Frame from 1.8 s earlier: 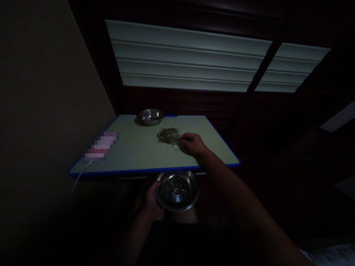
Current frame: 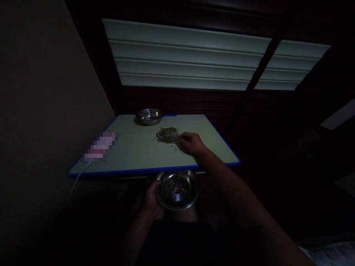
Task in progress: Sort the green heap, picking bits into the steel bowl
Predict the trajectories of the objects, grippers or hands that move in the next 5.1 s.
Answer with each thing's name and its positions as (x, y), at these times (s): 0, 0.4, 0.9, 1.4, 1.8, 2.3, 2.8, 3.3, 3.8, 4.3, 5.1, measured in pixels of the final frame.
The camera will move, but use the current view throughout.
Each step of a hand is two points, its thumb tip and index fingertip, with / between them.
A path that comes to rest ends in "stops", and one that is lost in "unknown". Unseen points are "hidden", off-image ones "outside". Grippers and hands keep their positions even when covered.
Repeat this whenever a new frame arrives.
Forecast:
small clear plastic scraper: (176, 138) (175, 138) (175, 139) (174, 140) (174, 141) (172, 146) (172, 151) (171, 156) (171, 160) (172, 160) (172, 156)
right hand: (180, 140)/(178, 140) (179, 140)/(177, 139) (179, 141)/(176, 140) (180, 141)/(175, 139) (179, 142)/(176, 137) (175, 146)/(174, 140) (175, 151)/(173, 145) (175, 156)/(171, 150) (175, 159)/(171, 153) (175, 161)/(172, 155) (177, 156)/(173, 151)

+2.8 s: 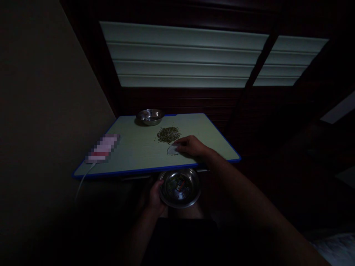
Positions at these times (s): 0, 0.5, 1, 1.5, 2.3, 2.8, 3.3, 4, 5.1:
small clear plastic scraper: (173, 150) (172, 155) (173, 159) (173, 159) (174, 155) (177, 135) stops
right hand: (176, 150)/(174, 144) (176, 156)/(172, 149) (177, 159)/(173, 152) (177, 160)/(174, 154) (178, 155)/(175, 150) (180, 135)/(181, 137) (184, 135)/(181, 133) (185, 134)/(183, 135) (184, 135)/(182, 136)

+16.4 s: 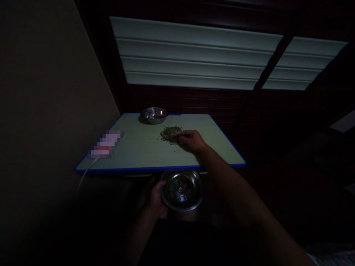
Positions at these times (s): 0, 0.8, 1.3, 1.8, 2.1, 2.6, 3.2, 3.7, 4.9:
steel bowl: (181, 191) (182, 191) (182, 191) (182, 191) (182, 190) (180, 189) (177, 187) (175, 185) (178, 189)
small clear plastic scraper: (175, 137) (172, 141) (171, 146) (183, 135) (191, 144) (178, 147) (172, 151) (172, 160) (178, 137)
left hand: (167, 181)/(169, 180) (167, 180)/(168, 180) (166, 181)/(168, 179) (166, 180)/(169, 180) (166, 180)/(168, 181) (164, 179)/(167, 178) (161, 177)/(165, 175) (159, 176)/(164, 173) (162, 178)/(164, 177)
right hand: (179, 138)/(176, 136) (177, 140)/(174, 138) (175, 144)/(173, 142) (186, 135)/(187, 136) (196, 143)/(197, 143) (183, 147)/(184, 147) (176, 149)/(176, 148) (175, 157)/(173, 155) (181, 136)/(184, 138)

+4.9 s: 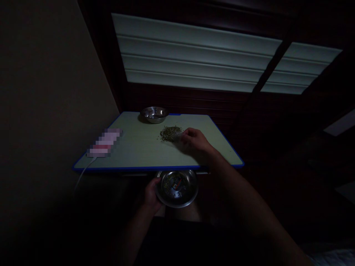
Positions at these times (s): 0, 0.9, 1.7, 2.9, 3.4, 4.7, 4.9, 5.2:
small clear plastic scraper: (177, 137) (182, 140) (184, 135) stops
right hand: (181, 137)/(184, 138) (185, 141)/(184, 142) (189, 137)/(188, 137) (189, 138)/(187, 138) (189, 138)/(187, 139) (187, 139)/(186, 140) stops

